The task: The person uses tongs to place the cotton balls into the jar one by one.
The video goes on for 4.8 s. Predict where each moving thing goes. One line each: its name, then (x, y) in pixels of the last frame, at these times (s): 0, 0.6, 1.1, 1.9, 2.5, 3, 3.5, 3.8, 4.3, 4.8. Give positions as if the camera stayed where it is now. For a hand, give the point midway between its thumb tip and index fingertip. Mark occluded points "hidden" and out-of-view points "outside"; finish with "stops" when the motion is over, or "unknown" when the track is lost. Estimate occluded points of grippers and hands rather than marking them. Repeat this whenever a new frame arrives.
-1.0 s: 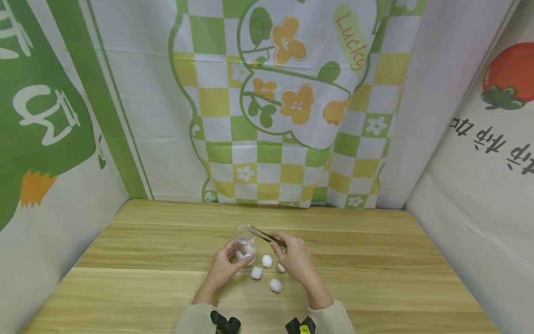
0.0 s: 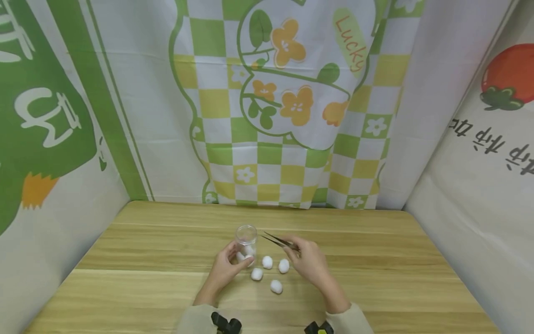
metal tweezers: (279, 241) (288, 245) (292, 253) (300, 260) (300, 263) (300, 265) (298, 266) (297, 265) (297, 263) (298, 258)
right hand: (275, 242) (284, 247) (288, 253) (294, 260) (297, 263) (297, 264) (294, 265) (294, 266) (293, 263) (295, 260)

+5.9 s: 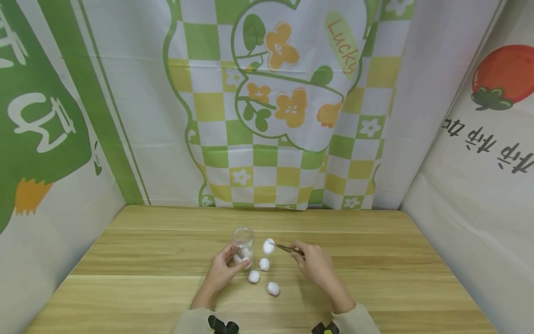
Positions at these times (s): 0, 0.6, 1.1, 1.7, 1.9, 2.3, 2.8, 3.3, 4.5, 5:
metal tweezers: (287, 249) (283, 242) (278, 238) (272, 236) (271, 235) (267, 235) (264, 238) (268, 239) (282, 250) (282, 257)
white cotton ball: (269, 246) (264, 239) (260, 235) (252, 232) (251, 232) (246, 231) (243, 245) hidden hidden hidden
right hand: (283, 250) (279, 244) (275, 240) (267, 238) (266, 237) (262, 236) (259, 238) (263, 240) (278, 251) (278, 258)

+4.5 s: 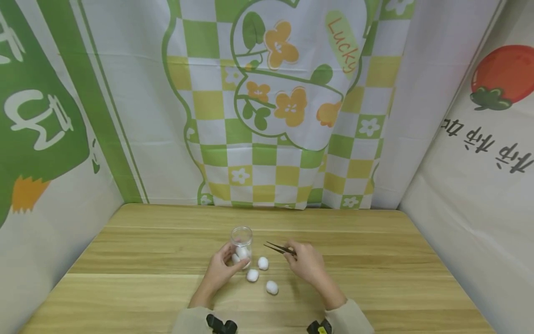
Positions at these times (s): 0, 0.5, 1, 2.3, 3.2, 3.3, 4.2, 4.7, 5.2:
metal tweezers: (280, 249) (281, 256) (278, 259) (275, 263) (277, 261) (277, 260) (280, 249) (280, 245) (280, 240)
white cotton ball: (263, 263) (263, 263) (263, 263) (262, 263) (262, 262) (263, 261) (264, 248) (263, 243) (263, 236)
right hand: (277, 250) (277, 257) (276, 260) (272, 263) (273, 261) (273, 260) (275, 251) (276, 246) (275, 243)

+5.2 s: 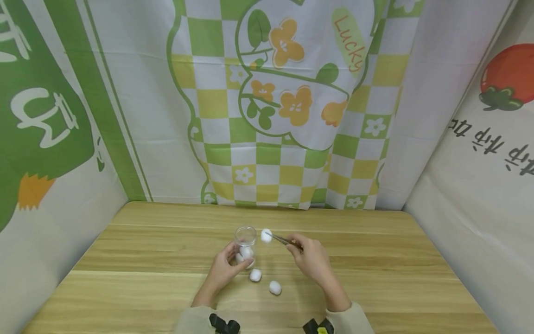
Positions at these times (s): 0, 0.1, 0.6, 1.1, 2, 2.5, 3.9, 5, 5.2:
metal tweezers: (284, 240) (284, 240) (278, 239) (271, 238) (268, 241) (269, 242) (286, 267) (289, 277) (290, 277)
white cotton ball: (266, 236) (266, 235) (259, 232) (253, 232) (248, 252) hidden hidden hidden hidden
right hand: (279, 243) (279, 242) (272, 241) (266, 240) (263, 243) (265, 245) (282, 266) (284, 275) (285, 276)

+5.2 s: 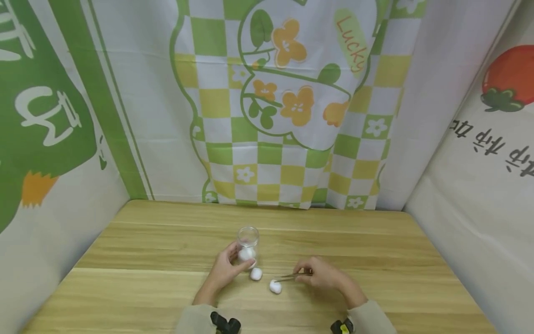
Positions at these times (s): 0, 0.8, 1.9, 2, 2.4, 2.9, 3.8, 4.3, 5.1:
metal tweezers: (291, 276) (291, 281) (292, 272) (292, 271) (291, 266) (290, 260) (288, 250) (284, 247) (274, 238)
white cotton ball: (275, 287) (275, 287) (274, 278) (274, 276) (273, 270) (272, 261) (267, 249) (265, 246) (254, 232)
right hand: (286, 275) (287, 279) (286, 271) (286, 270) (286, 266) (285, 261) (281, 252) (278, 249) (266, 241)

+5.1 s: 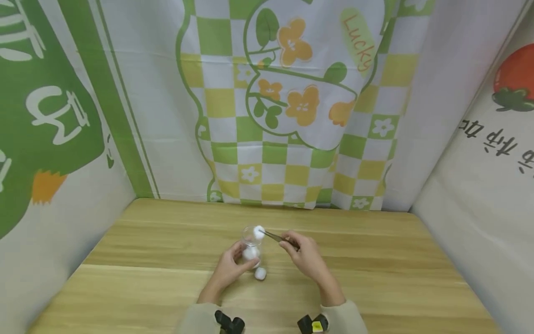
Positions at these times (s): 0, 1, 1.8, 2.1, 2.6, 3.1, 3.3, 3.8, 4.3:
metal tweezers: (279, 238) (277, 238) (281, 241) (282, 243) (285, 244) (282, 255) (282, 259) (281, 266) (279, 267)
white cotton ball: (259, 232) (254, 250) hidden hidden hidden hidden hidden hidden hidden
right hand: (271, 241) (271, 240) (277, 242) (278, 245) (280, 246) (277, 255) (278, 259) (277, 264) (275, 267)

